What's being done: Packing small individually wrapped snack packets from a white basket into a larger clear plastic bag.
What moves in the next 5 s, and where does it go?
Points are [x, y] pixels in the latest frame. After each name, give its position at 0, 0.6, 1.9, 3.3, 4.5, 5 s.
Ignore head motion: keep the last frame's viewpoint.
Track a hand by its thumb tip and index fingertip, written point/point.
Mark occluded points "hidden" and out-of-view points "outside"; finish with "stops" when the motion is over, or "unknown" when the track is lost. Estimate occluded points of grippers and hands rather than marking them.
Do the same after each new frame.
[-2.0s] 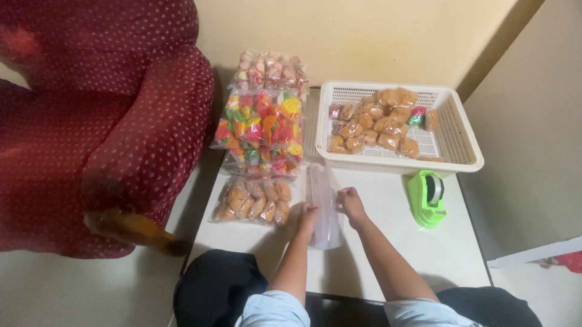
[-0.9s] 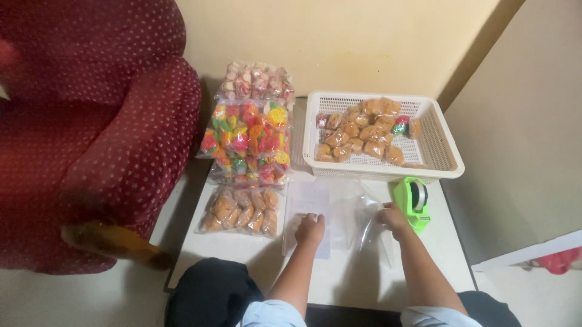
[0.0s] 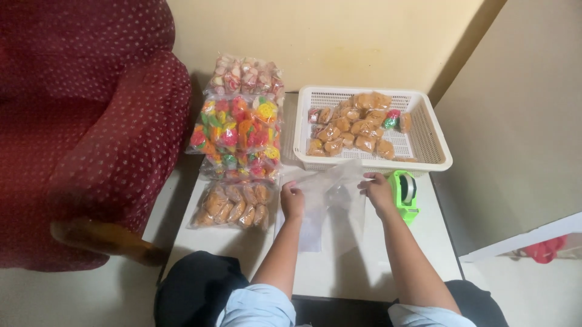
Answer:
clear plastic bag: [333, 198] [324, 211] [347, 175] [373, 172] [334, 185] [334, 192]
left hand: [294, 190]/[295, 183] [316, 179]/[312, 175] [346, 170]/[342, 161] [364, 182]/[366, 175] [304, 170]/[292, 164] [327, 185]/[317, 172]
right hand: [364, 184]/[367, 177] [328, 205]/[326, 191] [348, 158]/[352, 155] [352, 193]/[349, 186] [337, 205]/[356, 171] [331, 206]/[354, 183]

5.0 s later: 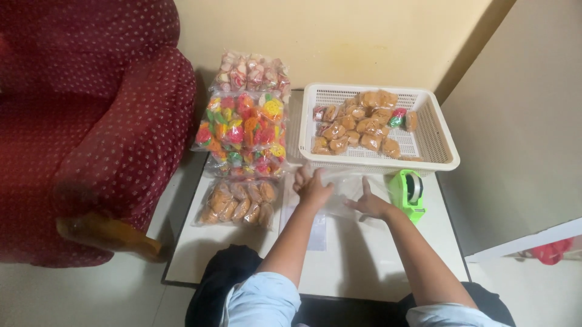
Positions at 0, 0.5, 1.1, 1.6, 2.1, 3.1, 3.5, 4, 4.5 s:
clear plastic bag: [341, 191] [348, 202] [352, 207] [354, 198] [350, 193] [336, 185] [335, 186] [343, 182] [341, 191]
left hand: [334, 185]/[324, 171] [346, 190]/[347, 188] [348, 191]/[347, 186] [339, 185]/[337, 173] [338, 175]/[343, 166] [325, 169]/[332, 159] [324, 169]/[328, 158] [326, 171]/[330, 159] [327, 179]/[338, 161]
right hand: [338, 206]/[361, 182] [345, 212]/[352, 193] [351, 223]/[342, 199] [345, 193]/[346, 185] [347, 187]/[354, 176] [336, 148]/[330, 147] [329, 160]/[335, 148] [355, 142]/[347, 136] [332, 190]/[331, 187]

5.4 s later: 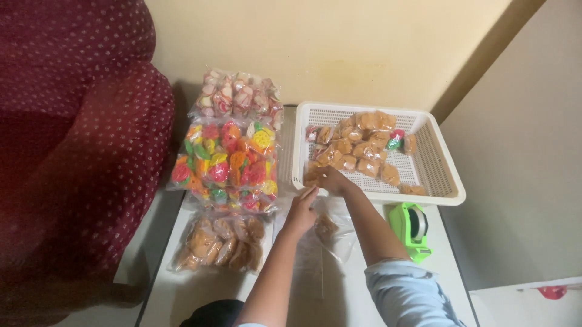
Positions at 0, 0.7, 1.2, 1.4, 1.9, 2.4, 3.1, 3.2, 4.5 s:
wrapped brown snack packets: [314, 171] [313, 182] [328, 172] [334, 178] [323, 228] [317, 232] hidden hidden hidden
wrapped brown snack packets: hidden hidden hidden hidden [317, 183] [317, 183] [316, 186] [316, 185] [323, 170]
right hand: [313, 177]/[301, 179] [308, 188]/[316, 178] [317, 181]/[323, 169] [329, 178]/[331, 168] [316, 223]/[316, 208] [330, 181]/[329, 179] [317, 189]/[318, 194] [317, 191]/[320, 194] [319, 181]/[325, 170]

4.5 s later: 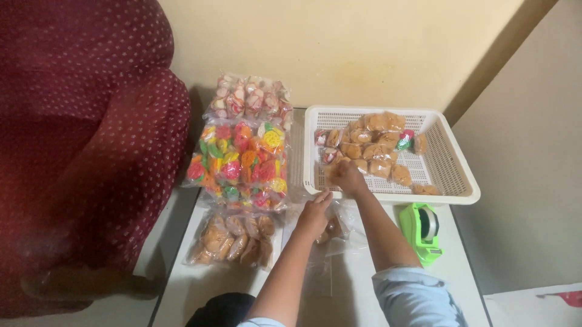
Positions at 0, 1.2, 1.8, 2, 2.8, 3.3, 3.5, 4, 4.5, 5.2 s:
clear plastic bag: [336, 229] [345, 221] stops
wrapped brown snack packets: [334, 171] [343, 217] [347, 221] hidden hidden hidden hidden hidden hidden hidden
wrapped brown snack packets: [400, 174] [400, 174] [400, 174] [400, 174] [400, 174] [396, 180] [392, 180] [385, 169] [347, 215] [348, 217]
left hand: [319, 218]/[331, 196] [330, 211]/[348, 193] [327, 208]/[334, 198] [328, 204]/[343, 198] [325, 203]/[335, 191] [325, 205]/[335, 192] [325, 206]/[335, 193] [328, 205]/[337, 192] [331, 208]/[337, 200] [327, 209]/[339, 192]
right hand: [329, 181]/[335, 170] [351, 230]/[344, 212] [364, 210]/[358, 212] [389, 175]/[379, 174] [395, 190]/[398, 188] [379, 197]/[392, 177] [378, 190]/[384, 176] [383, 171]/[397, 161] [344, 223]/[337, 205] [357, 181]/[350, 175]

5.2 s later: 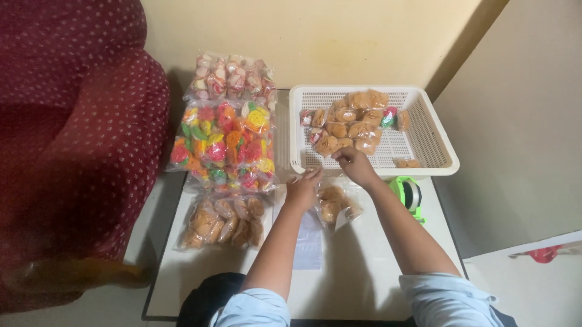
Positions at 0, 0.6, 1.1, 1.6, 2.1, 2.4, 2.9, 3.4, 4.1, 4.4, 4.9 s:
clear plastic bag: [334, 202] [332, 203] [330, 203] [331, 204] [333, 203] [333, 203] [335, 202] [335, 203] [335, 206] [336, 206] [340, 212]
wrapped brown snack packets: [344, 144] [337, 143] [337, 147] [337, 152] [336, 140] [338, 143] [330, 164] [326, 197] hidden hidden hidden
wrapped brown biscuit packet: [326, 144] [324, 145] [320, 153] [320, 159] stops
left hand: [311, 189]/[322, 172] [310, 188]/[322, 170] [310, 187]/[321, 171] [310, 187]/[320, 171] [310, 188]/[322, 171] [313, 190]/[321, 171] [314, 191]/[322, 172] [311, 186]/[328, 172] [341, 205]/[359, 195] [349, 217]/[359, 212] [345, 218]/[347, 211]
right hand: [339, 160]/[333, 155] [321, 161]/[322, 138] [316, 163]/[324, 150] [317, 164]/[331, 147] [323, 160]/[331, 148] [336, 150]/[342, 136] [333, 168]/[331, 155] [323, 200]/[321, 195] [331, 204]/[328, 200] [328, 201]/[324, 198] [348, 196]/[343, 192]

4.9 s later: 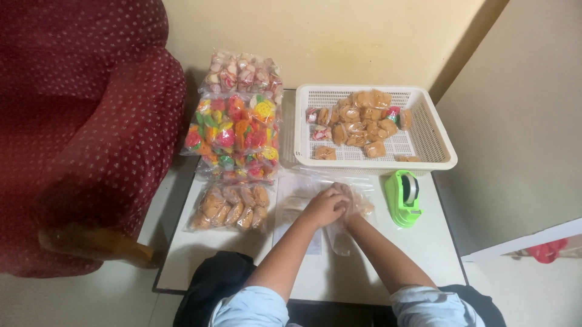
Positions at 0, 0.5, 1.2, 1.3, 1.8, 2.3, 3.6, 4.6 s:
clear plastic bag: [341, 205] [340, 206] [342, 210] [343, 212] [346, 213] [345, 215] [370, 187] [348, 217]
left hand: [344, 209]/[347, 203] [349, 207]/[350, 207] [332, 199]/[321, 203] [329, 204]/[326, 209] [331, 205]/[314, 200] [331, 214]/[312, 203] [342, 191]/[344, 182] [329, 208]/[312, 202]
right hand: [349, 191]/[345, 188] [341, 193]/[337, 190] [323, 194]/[330, 179] [326, 191]/[331, 179] [328, 206]/[327, 205] [327, 205]/[325, 199] [360, 184]/[363, 172] [332, 220]/[331, 213]

